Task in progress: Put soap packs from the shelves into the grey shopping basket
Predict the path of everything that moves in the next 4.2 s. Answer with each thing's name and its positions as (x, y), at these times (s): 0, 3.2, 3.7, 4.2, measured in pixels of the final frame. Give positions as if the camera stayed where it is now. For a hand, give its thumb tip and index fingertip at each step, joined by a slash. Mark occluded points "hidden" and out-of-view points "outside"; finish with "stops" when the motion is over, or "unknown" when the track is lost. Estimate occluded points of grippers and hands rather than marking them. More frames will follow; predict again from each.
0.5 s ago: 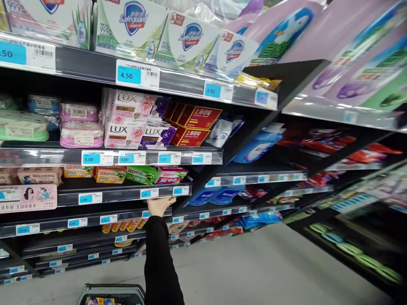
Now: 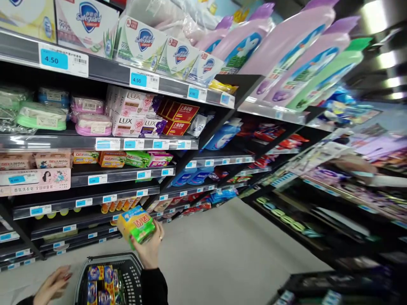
green, yellow and blue soap pack: (137, 226) outside outside outside
right hand: (133, 232)/(153, 219) outside outside unknown

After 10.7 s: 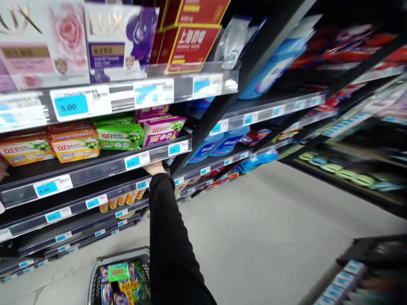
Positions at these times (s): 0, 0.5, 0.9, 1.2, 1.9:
green, yellow and blue soap pack: hidden (141, 173) outside outside hidden

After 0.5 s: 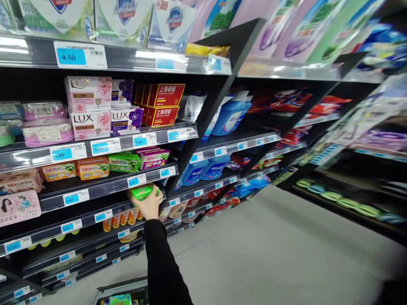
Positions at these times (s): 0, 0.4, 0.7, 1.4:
green, yellow and blue soap pack: (142, 193) (120, 297) outside hidden
right hand: (133, 197)/(153, 184) outside/(154, 290) outside unknown

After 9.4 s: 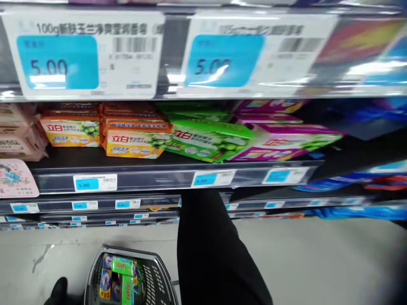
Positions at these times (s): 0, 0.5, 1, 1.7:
green, yellow and blue soap pack: hidden hidden (147, 204) outside

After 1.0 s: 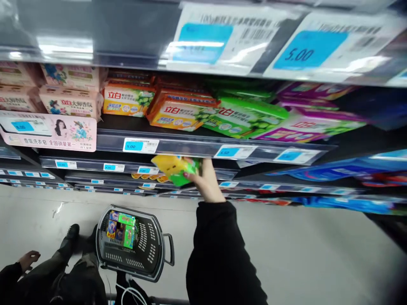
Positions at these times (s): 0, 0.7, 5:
green, yellow and blue soap pack: (176, 168) (43, 286) outside
left hand: (49, 248)/(45, 254) (25, 279)/(60, 234) unknown
right hand: (179, 170)/(187, 150) outside/(88, 251) outside

